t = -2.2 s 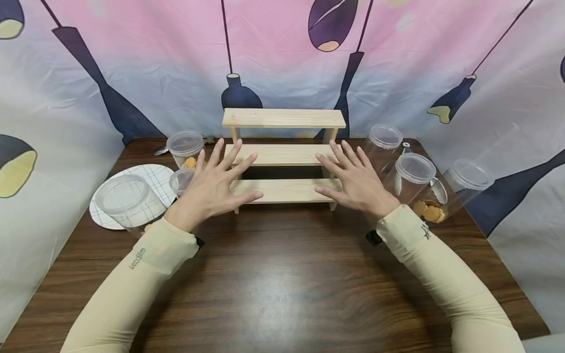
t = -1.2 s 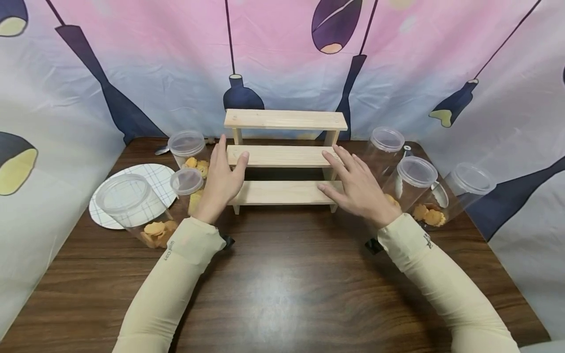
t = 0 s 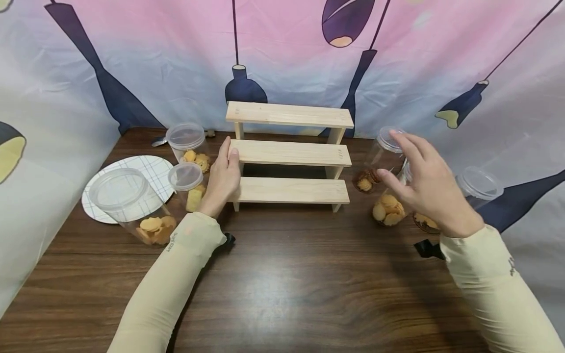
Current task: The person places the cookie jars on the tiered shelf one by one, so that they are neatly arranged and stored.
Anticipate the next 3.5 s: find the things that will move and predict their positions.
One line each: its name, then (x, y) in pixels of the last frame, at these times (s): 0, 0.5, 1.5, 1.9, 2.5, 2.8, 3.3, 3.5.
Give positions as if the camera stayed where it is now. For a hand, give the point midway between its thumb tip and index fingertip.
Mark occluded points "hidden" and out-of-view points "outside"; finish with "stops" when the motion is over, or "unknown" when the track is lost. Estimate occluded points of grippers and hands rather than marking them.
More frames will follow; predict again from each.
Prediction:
tall clear jar of round cookies: (401, 193) (401, 193) (404, 194) (404, 193) (403, 191) (411, 177) (405, 131) (389, 110)
right hand: (377, 153) (407, 158) (402, 170) (402, 170) (401, 166) (410, 146) (406, 90) (388, 65)

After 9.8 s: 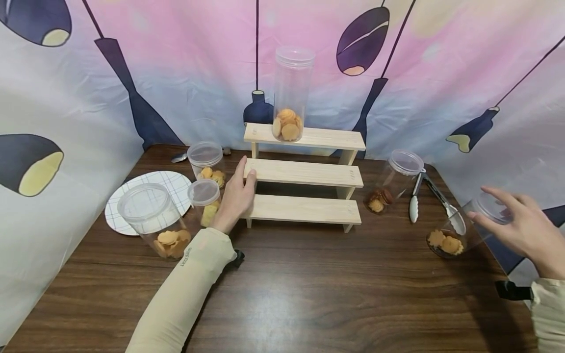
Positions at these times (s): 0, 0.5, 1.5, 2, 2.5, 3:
tall clear jar of scalloped cookies: (469, 227) (469, 227) (480, 206) (504, 164) (480, 121) (435, 100)
right hand: (474, 199) (473, 199) (490, 174) (523, 119) (495, 73) (438, 56)

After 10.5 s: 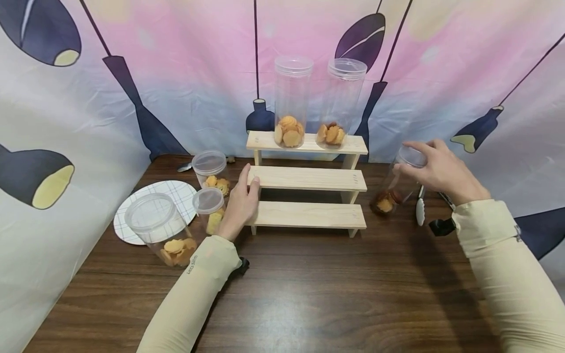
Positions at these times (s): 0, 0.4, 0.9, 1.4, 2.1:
clear jar of dark and golden cookies: (398, 181) (404, 168) (405, 152) (371, 145) (314, 142)
right hand: (394, 153) (400, 136) (403, 114) (363, 106) (297, 108)

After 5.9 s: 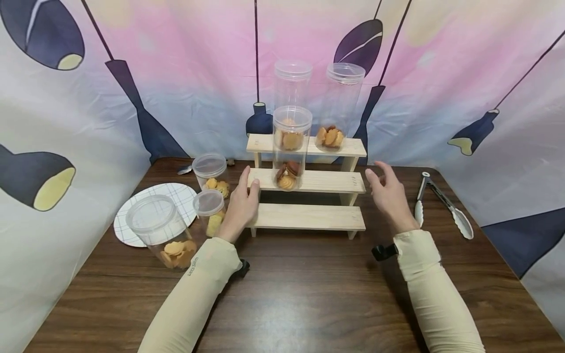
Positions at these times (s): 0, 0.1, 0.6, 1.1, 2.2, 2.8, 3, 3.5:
right hand: (365, 163) (362, 166) (352, 172) stops

